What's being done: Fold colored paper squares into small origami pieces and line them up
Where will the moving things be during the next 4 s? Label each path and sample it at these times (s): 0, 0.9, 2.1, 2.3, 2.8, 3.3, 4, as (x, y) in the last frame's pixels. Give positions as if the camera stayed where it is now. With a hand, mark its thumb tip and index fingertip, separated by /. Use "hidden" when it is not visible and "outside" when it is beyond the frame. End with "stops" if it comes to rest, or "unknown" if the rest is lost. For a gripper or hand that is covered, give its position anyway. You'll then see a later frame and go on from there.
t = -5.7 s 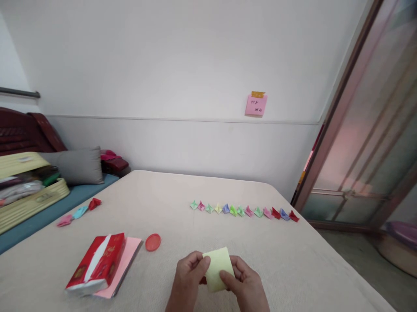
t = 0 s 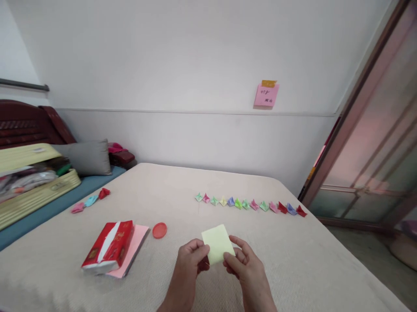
pale yellow paper square: (218, 244) (220, 244) (212, 236) (213, 235) (216, 238) (219, 244) (216, 238)
left hand: (209, 245)/(208, 256) (206, 240)/(210, 243) (207, 244)/(205, 227) (208, 244)/(206, 228) (213, 252)/(209, 231) (214, 254)/(211, 232) (210, 244)/(214, 248)
right hand: (225, 249)/(228, 238) (226, 251)/(227, 238) (226, 256)/(226, 257) (228, 255)/(228, 257) (229, 249)/(233, 264) (227, 254)/(226, 248) (221, 255)/(221, 254)

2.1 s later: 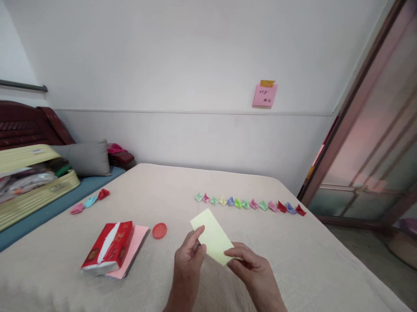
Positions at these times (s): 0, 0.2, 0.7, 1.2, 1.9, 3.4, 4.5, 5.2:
pale yellow paper square: (212, 236) (213, 235) (216, 238) (219, 244) (216, 238) (217, 240) (215, 243) (218, 246)
left hand: (207, 244)/(205, 227) (208, 243)/(206, 228) (214, 251)/(209, 231) (214, 254)/(211, 232) (210, 244)/(214, 247) (213, 249)/(208, 234) (219, 250)/(217, 241) (215, 250)/(214, 240)
right hand: (226, 256)/(226, 257) (228, 255)/(228, 256) (229, 248)/(234, 264) (227, 254)/(226, 248) (221, 254)/(221, 253) (224, 253)/(226, 246) (236, 258)/(230, 248) (234, 261)/(227, 255)

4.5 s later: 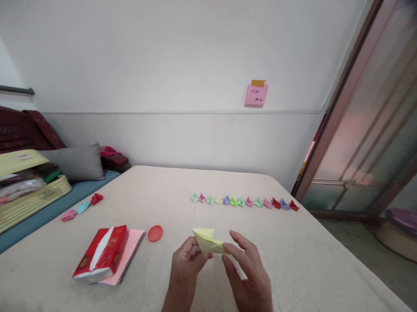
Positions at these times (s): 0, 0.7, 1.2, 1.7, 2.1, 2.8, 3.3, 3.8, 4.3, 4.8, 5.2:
pale yellow paper square: (209, 243) (212, 246) (215, 250) (217, 249) (215, 267) (218, 269) (216, 259) (217, 259) (213, 259) (215, 267) (219, 260)
left hand: (213, 249)/(211, 240) (209, 249)/(209, 240) (207, 250)/(209, 246) (211, 255)/(218, 258) (209, 252)/(215, 262) (211, 260)/(213, 266) (215, 264)/(213, 267) (215, 262)/(214, 250) (211, 258)/(213, 251) (214, 265)/(216, 264) (210, 261)/(214, 255)
right hand: (230, 256)/(224, 246) (229, 259)/(221, 253) (224, 259)/(222, 253) (224, 258)/(218, 258) (219, 272)/(218, 278) (225, 267)/(236, 276) (222, 263)/(227, 267) (225, 259)/(228, 250) (224, 259)/(223, 243) (220, 267)/(216, 264) (227, 258)/(223, 255)

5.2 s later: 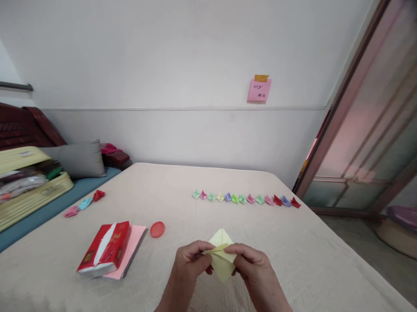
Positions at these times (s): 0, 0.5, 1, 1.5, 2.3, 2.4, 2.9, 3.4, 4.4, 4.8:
left hand: (212, 256)/(217, 251) (210, 254)/(218, 253) (207, 250)/(215, 250) (212, 257)/(212, 251) (212, 256)/(212, 253) (212, 256)/(212, 252) (212, 255)/(212, 253) (211, 257)/(213, 253) (212, 250)/(212, 244) (223, 260)/(221, 261)
right hand: (229, 254)/(226, 251) (228, 259)/(219, 254) (229, 266)/(218, 266) (226, 266)/(218, 254) (232, 256)/(228, 256) (233, 255)/(228, 255) (231, 253)/(229, 264) (224, 255)/(224, 249) (222, 259)/(220, 259) (219, 260)/(220, 263)

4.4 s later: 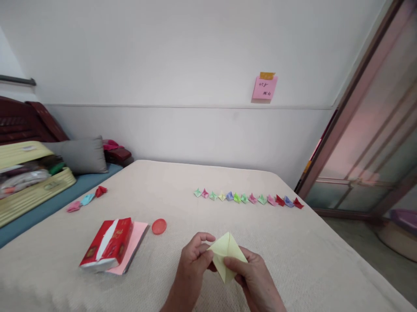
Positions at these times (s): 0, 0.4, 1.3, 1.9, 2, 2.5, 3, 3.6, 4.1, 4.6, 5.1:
pale yellow paper square: (227, 254) (224, 257) (223, 248) (220, 244) (223, 244) (228, 255) (225, 260) (224, 259) (225, 256) (223, 256) (220, 253)
left hand: (215, 249)/(215, 242) (227, 259)/(224, 260) (226, 261)/(230, 258) (222, 255)/(223, 257) (227, 258)/(227, 257) (224, 262)/(224, 257) (221, 255)/(220, 255) (216, 252)/(223, 262) (224, 252)/(226, 255) (222, 251)/(224, 255) (220, 249)/(224, 251)
right hand: (224, 258)/(223, 258) (221, 259)/(223, 262) (229, 251)/(234, 261) (230, 249)/(227, 244) (227, 253)/(224, 247) (231, 259)/(228, 257) (230, 257)/(226, 262) (221, 254)/(220, 263) (224, 252)/(224, 264) (222, 251)/(220, 261) (222, 252)/(225, 248)

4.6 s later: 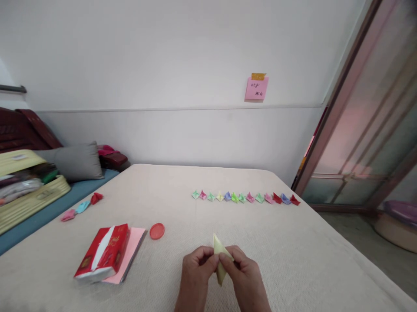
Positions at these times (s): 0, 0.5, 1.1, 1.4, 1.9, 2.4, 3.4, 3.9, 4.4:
pale yellow paper square: (221, 257) (218, 255) (216, 255) (215, 254) (216, 256) (218, 254) (217, 262) (208, 273) (219, 251)
left hand: (220, 253)/(222, 256) (218, 251)/(221, 253) (215, 250)/(220, 252) (214, 250)/(219, 251) (216, 251)/(221, 255) (214, 252)/(218, 256) (215, 254)/(217, 261) (211, 252)/(206, 260) (216, 257)/(212, 260)
right hand: (220, 253)/(219, 263) (220, 254)/(223, 249) (222, 252)/(226, 256) (221, 254)/(225, 261) (222, 257)/(230, 263) (217, 259)/(221, 271) (217, 264)/(223, 276) (213, 276)/(217, 286) (219, 257)/(224, 271)

